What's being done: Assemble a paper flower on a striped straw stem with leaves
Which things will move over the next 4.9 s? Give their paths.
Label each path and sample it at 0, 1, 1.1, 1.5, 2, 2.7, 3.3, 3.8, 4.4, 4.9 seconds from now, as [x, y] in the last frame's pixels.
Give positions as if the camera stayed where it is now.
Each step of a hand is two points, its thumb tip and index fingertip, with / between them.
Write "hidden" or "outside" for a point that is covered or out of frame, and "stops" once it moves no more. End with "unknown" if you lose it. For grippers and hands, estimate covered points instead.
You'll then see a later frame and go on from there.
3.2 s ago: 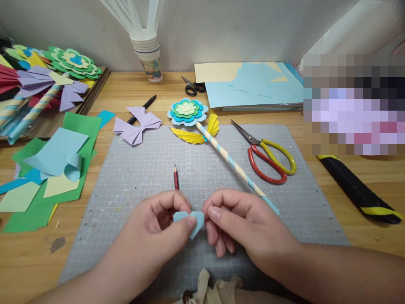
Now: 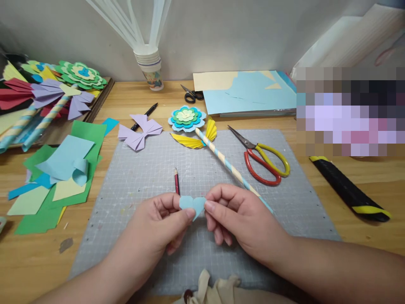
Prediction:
light blue paper heart: [192, 206] [193, 205] [194, 206] [195, 205] [196, 209] [201, 241] [202, 223] [205, 224] [202, 217] [203, 222]
left hand: [198, 207]/[190, 219] [201, 208]/[188, 214] [203, 209]/[190, 215] [201, 207]/[186, 216] [203, 210]/[192, 215] [192, 220]/[206, 227] [202, 213]/[198, 223] [202, 212]/[200, 216] [209, 220]/[196, 218] [204, 224]/[199, 223]
right hand: [199, 204]/[206, 210] [202, 202]/[208, 210] [204, 203]/[210, 214] [194, 217]/[205, 220] [193, 219]/[203, 232] [205, 217]/[206, 232] [200, 214]/[208, 223] [204, 213]/[211, 223] [201, 219]/[215, 231] [205, 227]/[217, 242]

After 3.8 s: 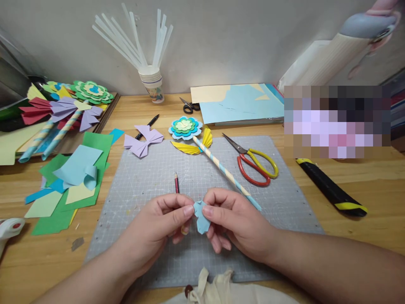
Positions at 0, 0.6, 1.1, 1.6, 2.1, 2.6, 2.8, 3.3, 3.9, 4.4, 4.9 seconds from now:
light blue paper heart: [201, 217] [199, 212] [200, 217] [200, 226] [203, 219] [206, 219] [206, 221] [205, 221] stops
left hand: [198, 207]/[197, 211] [205, 213]/[194, 213] [200, 218]/[196, 218] [197, 224]/[196, 226] [199, 207]/[196, 220] [203, 210]/[198, 216] [204, 213]/[198, 218] [202, 212]/[197, 219] [201, 209]/[198, 217] [201, 212]/[196, 219] [199, 212]/[192, 225]
right hand: [200, 206]/[206, 217] [198, 213]/[210, 224] [202, 221]/[212, 233] [199, 228]/[212, 236] [195, 215]/[207, 221] [195, 212]/[209, 218] [194, 215]/[208, 220] [197, 211]/[208, 221] [200, 207]/[206, 221] [199, 207]/[206, 221] [198, 217]/[210, 227]

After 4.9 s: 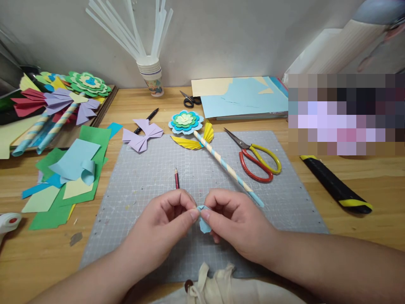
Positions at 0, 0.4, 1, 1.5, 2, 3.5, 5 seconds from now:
light blue paper heart: [204, 220] [204, 223] [202, 210] [198, 206] [196, 207] [195, 214] [196, 202]
left hand: [200, 208]/[192, 221] [200, 211]/[193, 232] [197, 206]/[193, 214] [196, 203]/[189, 211] [198, 206]/[190, 214] [201, 211]/[190, 216] [198, 204]/[190, 207]
right hand: [198, 213]/[211, 224] [193, 219]/[207, 222] [203, 199]/[199, 225] [195, 209]/[209, 215] [191, 219]/[204, 222] [200, 209]/[212, 217] [192, 214]/[201, 218]

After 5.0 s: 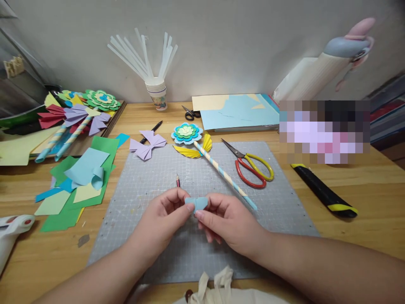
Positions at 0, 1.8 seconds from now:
light blue paper heart: [197, 203] [192, 213]
white hot glue gun: [8, 232] [120, 264]
left hand: [198, 205]/[191, 208] [117, 279]/[151, 269]
right hand: [193, 213]/[200, 219] [195, 213]/[201, 227]

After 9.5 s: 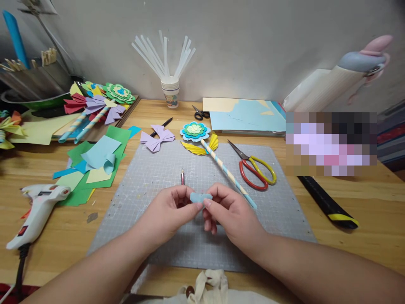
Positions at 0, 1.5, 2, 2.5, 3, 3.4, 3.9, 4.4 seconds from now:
light blue paper heart: [201, 198] [200, 200] [202, 198] [204, 198] [203, 195] [202, 198] [188, 181] [191, 215]
left hand: [211, 202]/[199, 207] [206, 209]/[201, 212] [201, 202]/[195, 205] [203, 199]/[196, 206] [200, 195]/[195, 203] [199, 197]/[195, 201] [191, 185]/[182, 188] [165, 155]/[161, 152]
right hand: [201, 199]/[207, 207] [200, 202]/[205, 207] [202, 199]/[205, 206] [201, 200]/[206, 206] [200, 200]/[206, 203] [200, 196]/[206, 200] [209, 188]/[208, 184] [196, 216]/[200, 217]

